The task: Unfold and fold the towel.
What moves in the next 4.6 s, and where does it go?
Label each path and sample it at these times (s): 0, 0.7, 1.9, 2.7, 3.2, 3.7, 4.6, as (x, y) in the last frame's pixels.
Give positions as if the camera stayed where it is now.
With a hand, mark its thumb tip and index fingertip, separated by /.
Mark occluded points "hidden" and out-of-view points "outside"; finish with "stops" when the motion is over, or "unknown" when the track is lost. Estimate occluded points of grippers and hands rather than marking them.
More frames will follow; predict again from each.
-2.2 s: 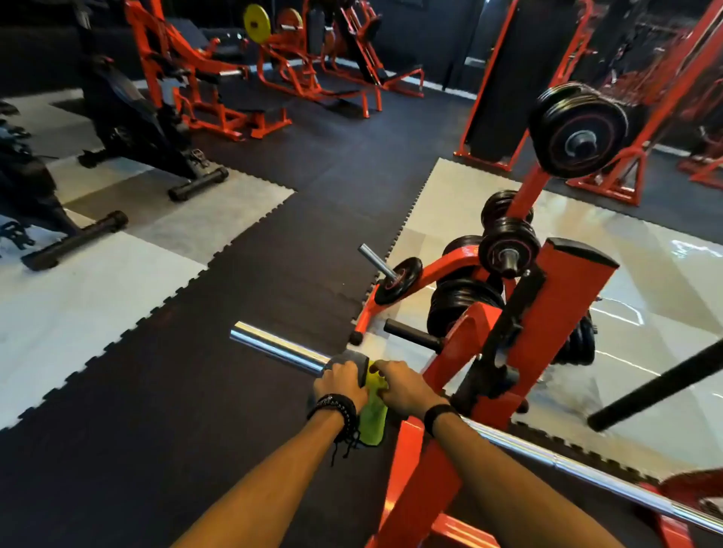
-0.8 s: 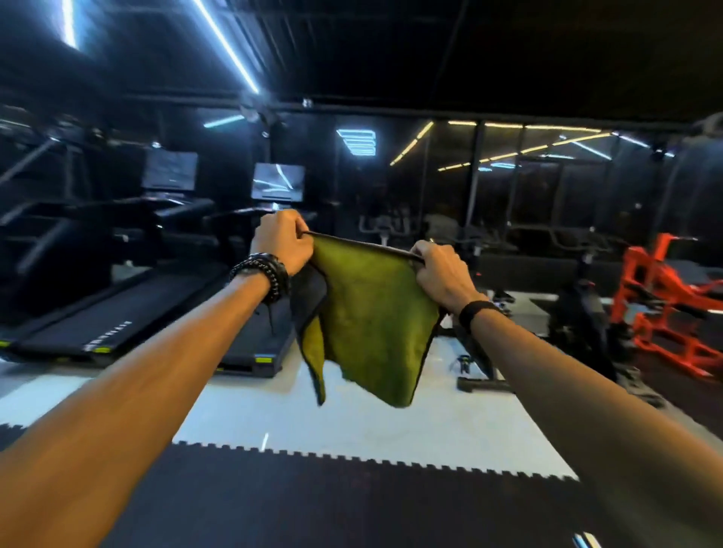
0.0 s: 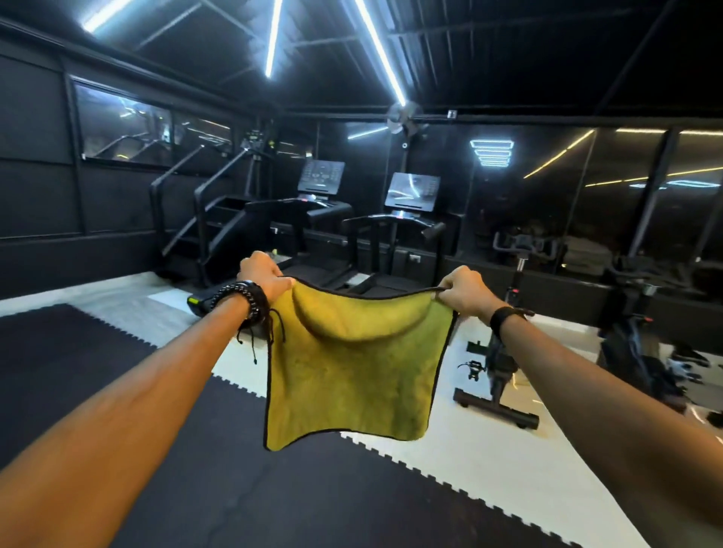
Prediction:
gray and green towel: (357, 362) (337, 418) (382, 327) (349, 265) (321, 313) (302, 268) (289, 250)
left hand: (295, 280)/(284, 285) (334, 294)/(320, 297) (334, 249)/(334, 239) (328, 222)/(305, 224) (291, 272)/(286, 263) (263, 235)/(263, 227) (270, 227)/(266, 230)
right hand: (440, 298)/(446, 306) (345, 296)/(357, 310) (420, 238)/(412, 235) (382, 218)/(385, 218) (357, 269)/(363, 253) (334, 243)/(337, 239) (301, 241)/(301, 237)

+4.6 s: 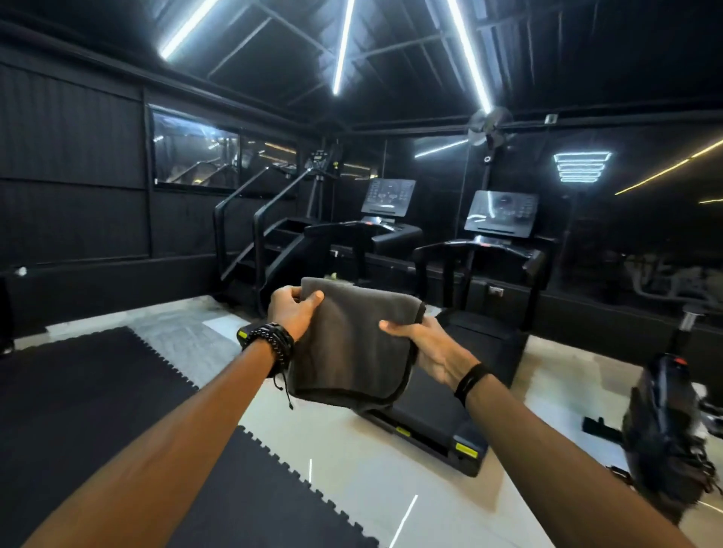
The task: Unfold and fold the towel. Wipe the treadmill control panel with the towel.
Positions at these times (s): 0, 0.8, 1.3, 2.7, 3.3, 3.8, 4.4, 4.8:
gray and green towel: (355, 343) (315, 289) (310, 267) (326, 238) (345, 210) (350, 202) (366, 201) (369, 196)
left hand: (320, 293)/(312, 297) (277, 275)/(273, 273) (281, 258)/(278, 257) (315, 230)/(314, 230) (335, 206)/(334, 207) (351, 200)/(352, 200) (368, 196)/(368, 197) (368, 187)/(370, 192)
right hand: (381, 330)/(379, 319) (318, 274)/(319, 266) (312, 255)/(312, 250) (330, 232)/(332, 230) (349, 205)/(350, 203) (351, 196)/(352, 198) (368, 193)/(367, 197) (370, 190)/(372, 191)

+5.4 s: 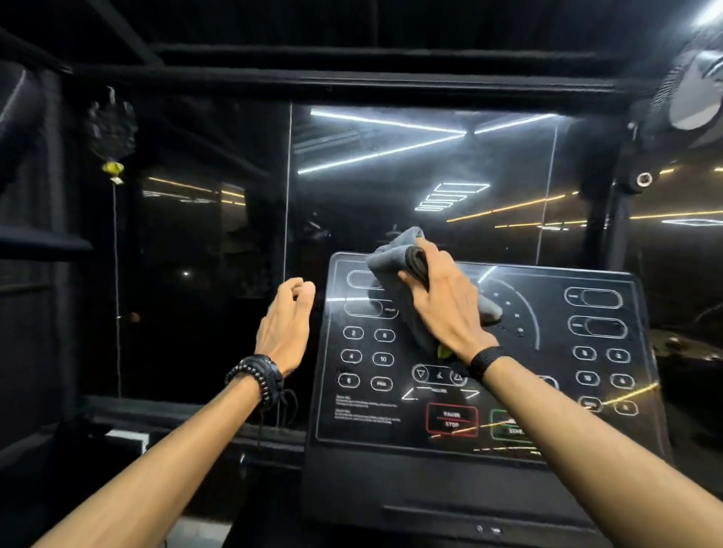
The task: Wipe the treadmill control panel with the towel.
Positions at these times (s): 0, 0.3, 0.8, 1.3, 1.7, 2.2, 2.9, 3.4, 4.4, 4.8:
gray and green towel: (409, 277) (372, 249) (357, 265) (365, 249) (349, 289) (374, 268) (361, 278) (363, 267) (408, 268) (428, 268)
left hand: (308, 284)/(306, 280) (304, 273)/(304, 269) (299, 271)/(305, 266) (302, 260)/(317, 255) (305, 247)/(324, 243) (304, 260)/(325, 257) (325, 293)/(321, 277) (320, 299)/(310, 276) (339, 290)/(326, 264) (358, 286)/(346, 255)
right hand: (406, 274)/(414, 240) (375, 256)/(370, 223) (355, 280)/(347, 251) (361, 276)/(353, 246) (359, 297)/(343, 268) (375, 282)/(369, 251) (362, 294)/(354, 265) (364, 280)/(359, 252) (406, 279)/(402, 250) (424, 278)/(426, 249)

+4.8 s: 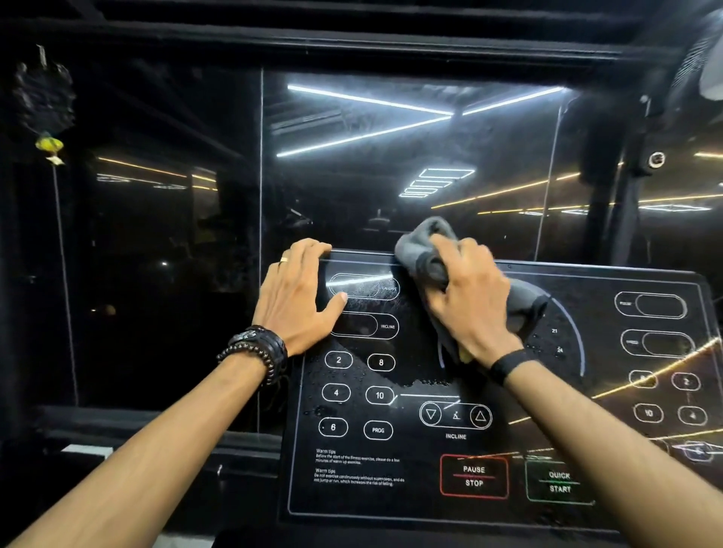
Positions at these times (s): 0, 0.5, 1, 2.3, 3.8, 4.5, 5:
gray and green towel: (437, 269) (441, 305) (479, 287) (497, 305) (545, 303) (567, 315) (600, 305)
left hand: (344, 295)/(326, 252) (389, 290)/(369, 253) (401, 285)/(376, 252) (422, 284)/(389, 255) (468, 288)/(417, 264) (512, 290)/(449, 267) (538, 299)/(468, 271)
right hand: (432, 282)/(435, 243) (450, 303)/(443, 266) (469, 292)/(475, 258) (489, 310)/(490, 278) (532, 306)/(542, 271) (562, 309)/(566, 275) (580, 304)/(597, 271)

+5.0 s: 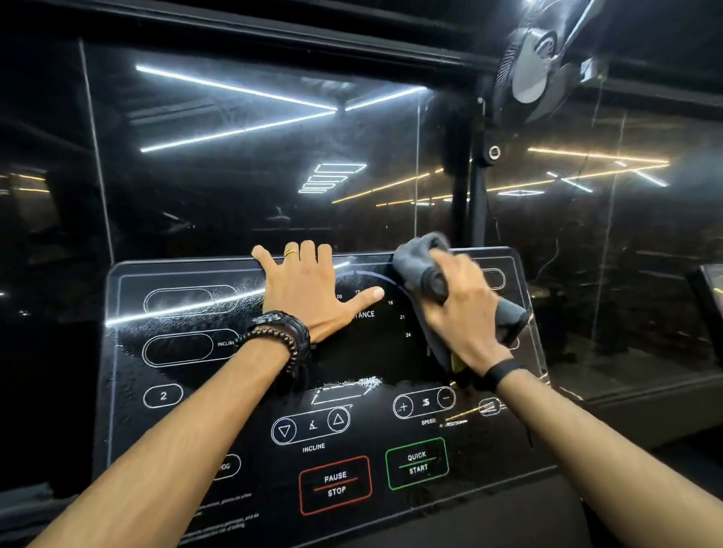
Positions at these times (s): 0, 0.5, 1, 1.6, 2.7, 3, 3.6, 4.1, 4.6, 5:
gray and green towel: (438, 286) (480, 275) (482, 282) (500, 277) (514, 326) (520, 345) (520, 357) (535, 362) (525, 387) (553, 396)
left hand: (381, 289)/(321, 267) (391, 292)/(325, 270) (391, 298)/(325, 271) (391, 298)/(325, 270) (413, 295)/(346, 262) (416, 300)/(346, 266) (419, 302)/(348, 260) (420, 301)/(347, 256) stops
right hand: (423, 287)/(433, 255) (454, 263)/(475, 241) (456, 274)/(478, 248) (472, 262)/(499, 241) (492, 313)/(520, 293) (494, 331)/(522, 310) (492, 341)/(522, 323) (504, 343)/(538, 330) (494, 376)/(522, 350) (525, 376)/(558, 362)

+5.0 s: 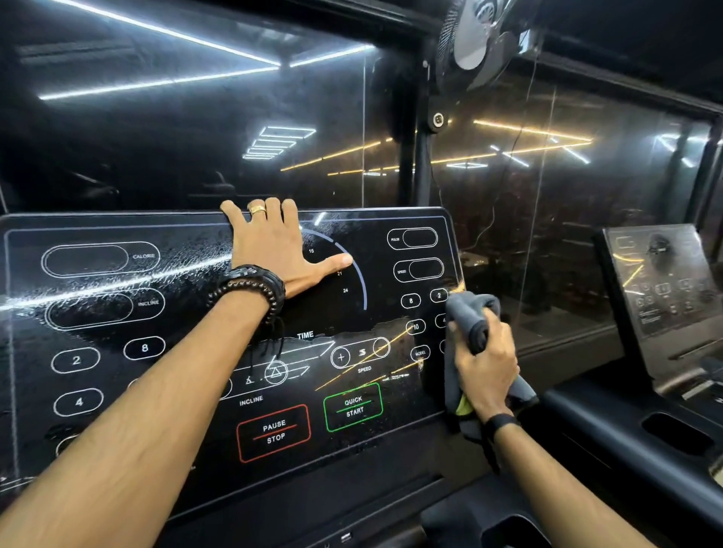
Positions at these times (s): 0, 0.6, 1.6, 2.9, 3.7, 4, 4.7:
gray and green towel: (474, 341) (471, 369) (421, 372) (402, 368) (393, 369) (394, 366) (373, 373)
left hand: (355, 253)/(282, 211) (355, 256)/(281, 214) (352, 256)/(281, 215) (348, 255)/(282, 213) (342, 254)/(284, 207) (343, 252)/(285, 206) (322, 247)/(273, 207)
right hand: (452, 325)/(480, 312) (445, 357)/(472, 338) (412, 373)/(417, 340) (394, 374)/(399, 340) (385, 374)/(392, 338) (387, 374)/(391, 334) (367, 382)/(373, 342)

